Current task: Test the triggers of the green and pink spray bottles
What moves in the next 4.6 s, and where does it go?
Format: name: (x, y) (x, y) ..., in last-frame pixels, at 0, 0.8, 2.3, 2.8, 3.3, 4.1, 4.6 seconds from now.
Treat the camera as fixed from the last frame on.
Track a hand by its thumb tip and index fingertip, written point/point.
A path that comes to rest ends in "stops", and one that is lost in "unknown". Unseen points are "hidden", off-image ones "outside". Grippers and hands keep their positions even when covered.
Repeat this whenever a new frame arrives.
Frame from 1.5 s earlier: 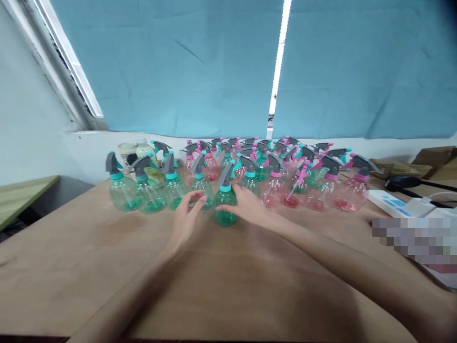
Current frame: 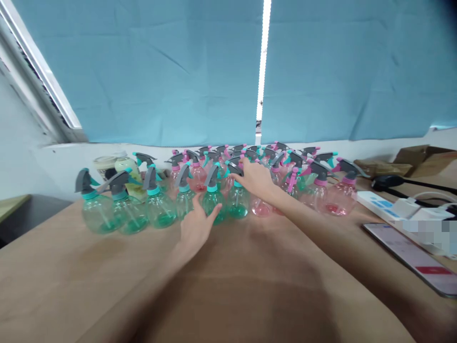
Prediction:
green spray bottle: (237, 197) (273, 255) (279, 243) (277, 243) (270, 241) (258, 228) (260, 228)
left hand: (218, 205)/(200, 197) (280, 248)/(259, 220) (267, 204)/(262, 194) (260, 192)/(261, 193) (287, 220)/(279, 195) (262, 208)/(265, 206) (263, 210)/(267, 208)
right hand: (234, 173)/(241, 165) (261, 207)/(258, 196) (291, 273)/(275, 215) (290, 269)/(277, 226) (269, 270)/(267, 231) (279, 271)/(265, 234) (279, 271)/(265, 234)

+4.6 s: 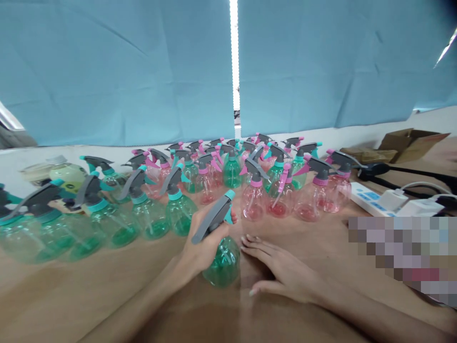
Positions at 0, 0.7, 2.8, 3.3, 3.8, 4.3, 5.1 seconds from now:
left hand: (228, 227)/(233, 223) (233, 227)/(241, 206) (229, 226)/(239, 220) (235, 225)/(238, 211) (237, 225)/(241, 207) (236, 226)/(243, 205) (232, 228)/(237, 225)

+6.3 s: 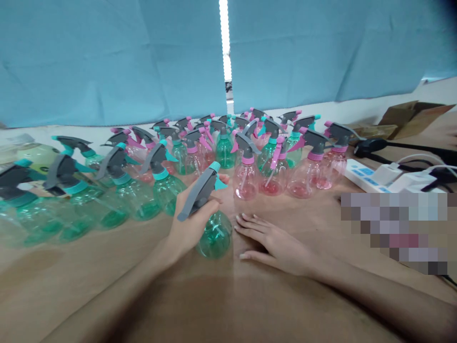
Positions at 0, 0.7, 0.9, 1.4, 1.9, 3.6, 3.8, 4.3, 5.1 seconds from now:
green spray bottle: (213, 230) (212, 231) (212, 232) (211, 232) (211, 232) hidden (209, 235) (214, 235) (212, 219)
left hand: (218, 200)/(226, 179) (218, 203)/(225, 191) (218, 202)/(226, 190) (218, 203)/(223, 198) (217, 203)/(216, 206) unknown
right hand: (243, 261)/(234, 226) (243, 262)/(234, 226) (242, 260)/(234, 225) (243, 260)/(234, 226) (242, 259)/(233, 226) (245, 256)/(234, 226) (245, 255)/(235, 224) (240, 268)/(236, 217) (207, 232)/(214, 198)

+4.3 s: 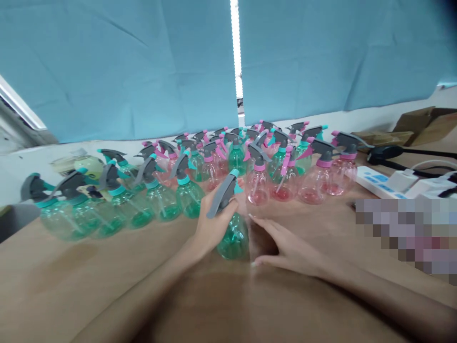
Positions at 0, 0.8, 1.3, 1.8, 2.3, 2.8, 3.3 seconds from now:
green spray bottle: (231, 231) (228, 218) (220, 195) (216, 189) stops
pink spray bottle: (258, 184) (258, 184) (258, 184) (258, 184) (258, 186) (255, 194) (257, 234)
left hand: (234, 202)/(238, 202) (218, 239)/(212, 214) (206, 243)/(211, 230) (204, 241)/(208, 229) (205, 236)/(205, 224) (232, 227)/(231, 216) (274, 203)/(256, 180)
right hand: (255, 264)/(250, 218) (224, 229)/(230, 200) (216, 202)/(224, 183) (222, 196)/(234, 180) (255, 190)/(267, 170) (253, 197)/(264, 180) (242, 253)/(259, 216)

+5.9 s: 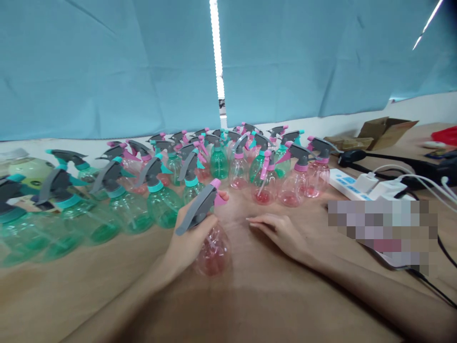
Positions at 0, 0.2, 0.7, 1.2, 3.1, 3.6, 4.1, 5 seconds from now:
right hand: (256, 225)/(247, 225) (255, 226)/(250, 226) (257, 224)/(252, 227) (255, 228)/(254, 228) (247, 255)/(238, 227) stops

